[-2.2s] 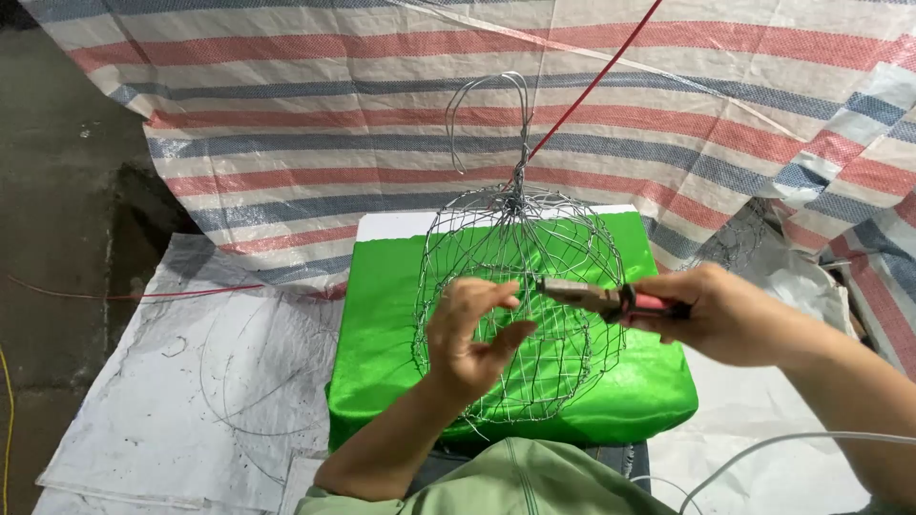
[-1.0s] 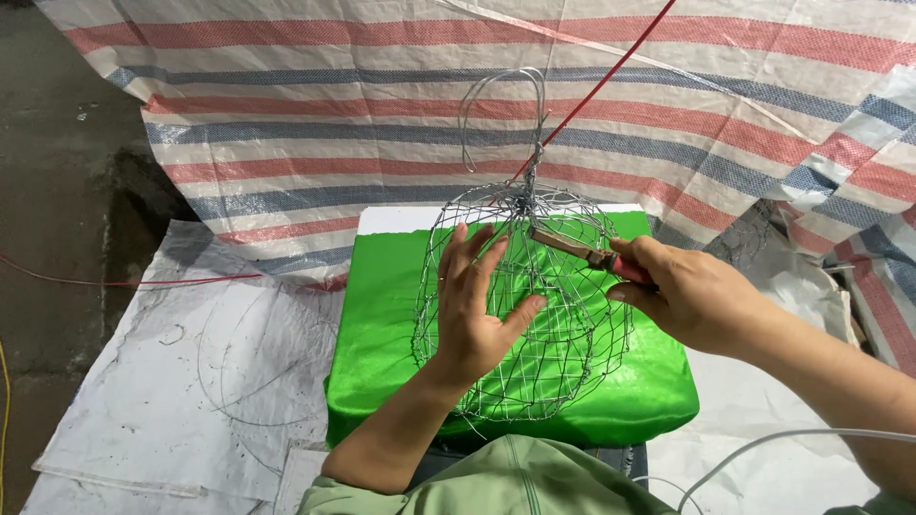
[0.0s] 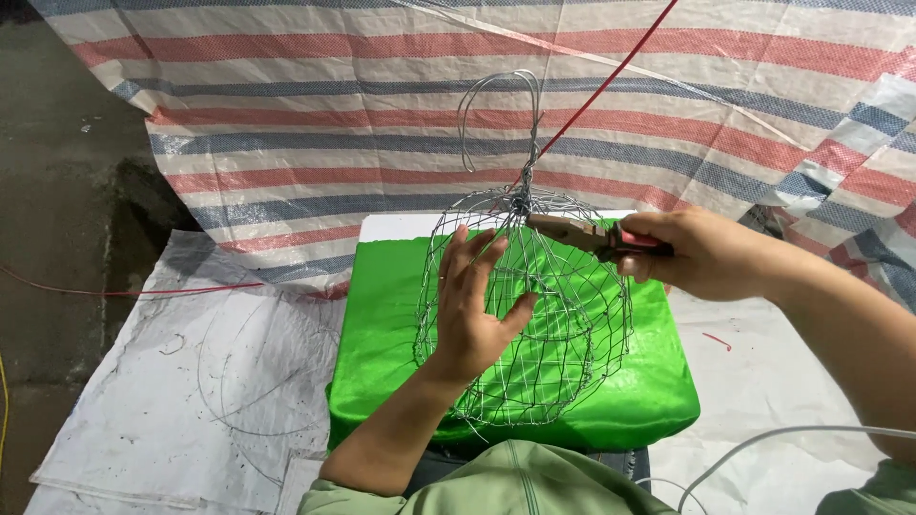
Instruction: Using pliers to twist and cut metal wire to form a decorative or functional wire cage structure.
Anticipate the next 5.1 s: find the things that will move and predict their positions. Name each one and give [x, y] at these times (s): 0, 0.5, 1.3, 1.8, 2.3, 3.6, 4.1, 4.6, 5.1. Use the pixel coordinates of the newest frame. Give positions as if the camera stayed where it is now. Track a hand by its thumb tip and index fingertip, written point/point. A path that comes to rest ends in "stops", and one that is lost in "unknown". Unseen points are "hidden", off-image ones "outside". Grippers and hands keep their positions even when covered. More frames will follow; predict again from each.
red and black pliers: [604, 239] [606, 241] [616, 279] [616, 206] [600, 198] [608, 210] [614, 213] [610, 211] [605, 217]
left hand: [533, 291]/[502, 246] [536, 271]/[488, 212] [597, 310]/[600, 285] [541, 247]/[493, 185] [543, 242]/[513, 209] [538, 216]/[512, 190] [541, 225]/[518, 202] [553, 234]/[522, 224] [554, 238]/[523, 231]
right hand: [620, 265]/[633, 263] [633, 265]/[628, 271] [633, 272]/[623, 240] [638, 200]/[645, 163] [624, 182]/[616, 146] [626, 219]/[625, 187] [621, 234]/[614, 174] [623, 230]/[628, 208] [609, 237]/[625, 236]

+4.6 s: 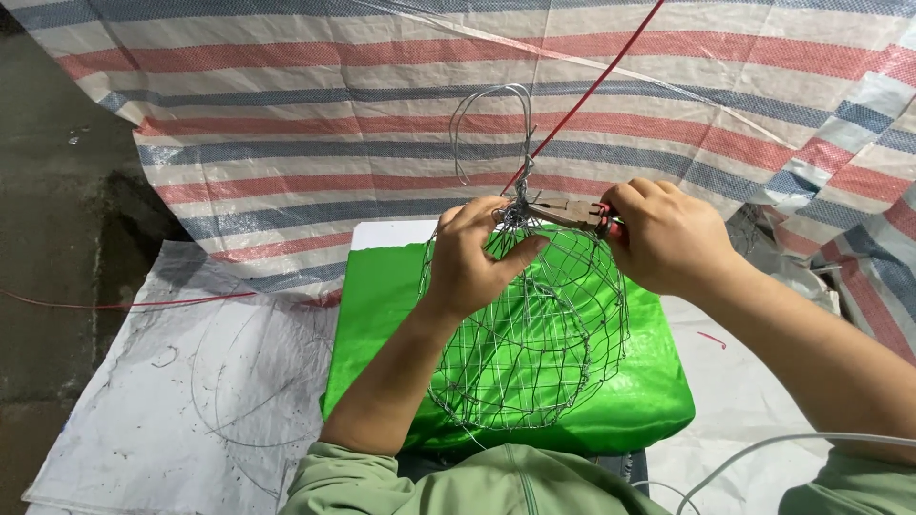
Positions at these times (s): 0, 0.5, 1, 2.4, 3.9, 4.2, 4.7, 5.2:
red and black pliers: [601, 216] [596, 222] [596, 220] [644, 205] [475, 278] [474, 275] [484, 281] [483, 280]
left hand: [544, 241]/[513, 231] [544, 245]/[514, 237] [536, 231]/[517, 192] [532, 249]/[499, 205] [517, 193]/[524, 176] [518, 196]/[523, 179] [519, 199]/[522, 180] [530, 200]/[518, 186]
right hand: [614, 234]/[619, 212] [600, 242]/[616, 241] [602, 238]/[604, 212] [647, 233]/[656, 247] [456, 298]/[418, 269] [455, 284]/[421, 261] [481, 282]/[444, 293] [468, 289]/[433, 289]

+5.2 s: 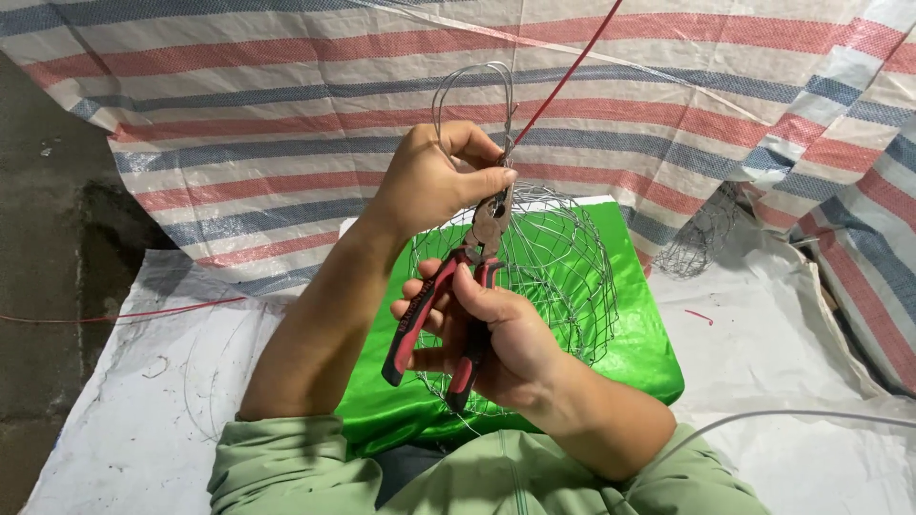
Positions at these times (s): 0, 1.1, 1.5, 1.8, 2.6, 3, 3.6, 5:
wire mesh cage with hook: [511, 290] [511, 290] [509, 288] [510, 287] [515, 289] [514, 291] [514, 306] [481, 263]
red and black pliers: [471, 257] [581, 185] [589, 196] [613, 216] [594, 270] [589, 269] [604, 268] [683, 321]
left hand: [513, 176]/[501, 164] [520, 216]/[491, 169] [526, 245]/[495, 179] [487, 250]/[464, 205] [490, 236]/[472, 224] [488, 229]/[485, 220] [467, 252]/[458, 214] [475, 253]/[425, 243]
right hand: [457, 267]/[423, 270] [593, 208]/[574, 150] [601, 212]/[588, 165] [633, 230]/[611, 174] [607, 290]/[586, 254] [596, 300]/[583, 293] [607, 298]/[601, 305] [682, 338]/[664, 318]

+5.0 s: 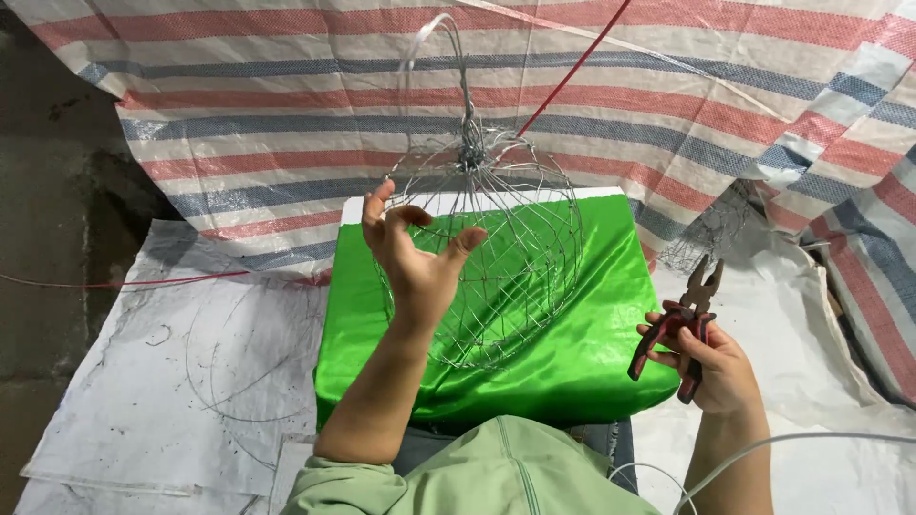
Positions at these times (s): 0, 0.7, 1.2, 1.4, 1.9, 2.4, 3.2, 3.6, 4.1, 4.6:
wire mesh cage with hook: [482, 246] [472, 248] [468, 246] [468, 242] [468, 239] [467, 247] [457, 245] [465, 251] [470, 248] [476, 252]
red and black pliers: [684, 318] [651, 299] [630, 291] [623, 289] [611, 266] [498, 243] [481, 241] [541, 255] [554, 263] [556, 251]
left hand: [476, 235]/[427, 223] [464, 163]/[437, 124] [472, 121]/[495, 120] [478, 126]/[494, 130] [483, 131]/[501, 137] [482, 142]/[493, 132] [458, 120]/[493, 113] [469, 170]/[460, 167] [466, 160]/[461, 165] [469, 170]/[460, 169]
right hand: [682, 335]/[666, 314] [647, 321]/[635, 292] [627, 313]/[610, 281] [618, 311]/[603, 282] [607, 291]/[592, 260] [512, 276]/[469, 255] [492, 270]/[451, 247] [546, 289]/[521, 260] [559, 292]/[538, 268] [550, 284]/[545, 279]

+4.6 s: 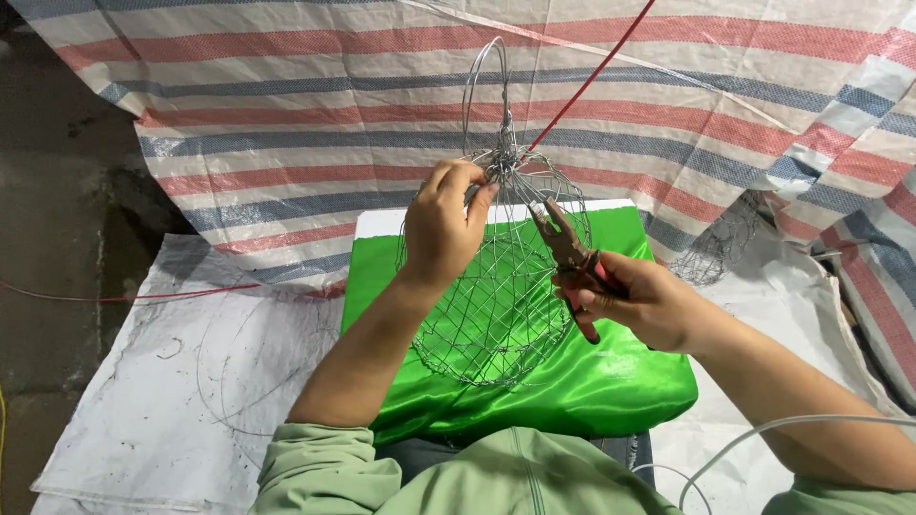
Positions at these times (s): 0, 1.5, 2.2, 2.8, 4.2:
red and black pliers: [578, 266] [560, 216] [561, 219] [545, 224] [548, 226]
left hand: [490, 187]/[480, 186] [490, 227]/[481, 219] [487, 188]/[482, 185] [485, 188]/[481, 176] [483, 203]/[480, 187]
right hand: [572, 299]/[566, 294] [571, 248]/[595, 243] [573, 253]/[597, 248] [555, 258]/[579, 259] [563, 265]/[586, 251]

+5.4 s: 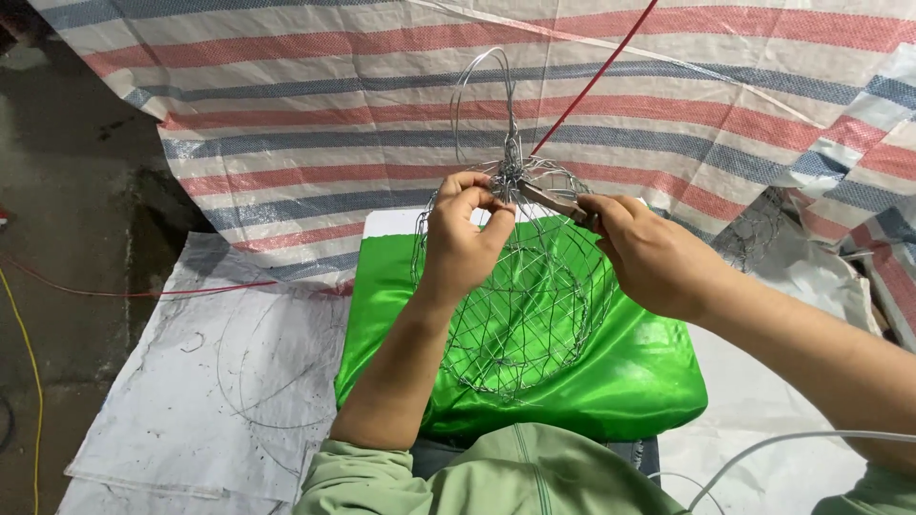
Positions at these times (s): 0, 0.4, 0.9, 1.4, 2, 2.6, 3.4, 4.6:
red and black pliers: [584, 216] [595, 240] [587, 227] [580, 222] [592, 223] [603, 281] [578, 289] [603, 229]
left hand: [507, 211]/[501, 220] [516, 228]/[510, 229] [515, 222]/[509, 224] [529, 230]/[498, 220] [532, 231]/[502, 226] [559, 304]/[556, 262] [575, 278]/[580, 270] [501, 181]/[510, 174]
right hand: [600, 240]/[587, 201] [619, 264]/[607, 231] [630, 240]/[611, 237] [595, 238]/[595, 220] [599, 243]/[594, 258] [618, 311]/[594, 315] [568, 321]/[592, 303] [616, 276]/[589, 224]

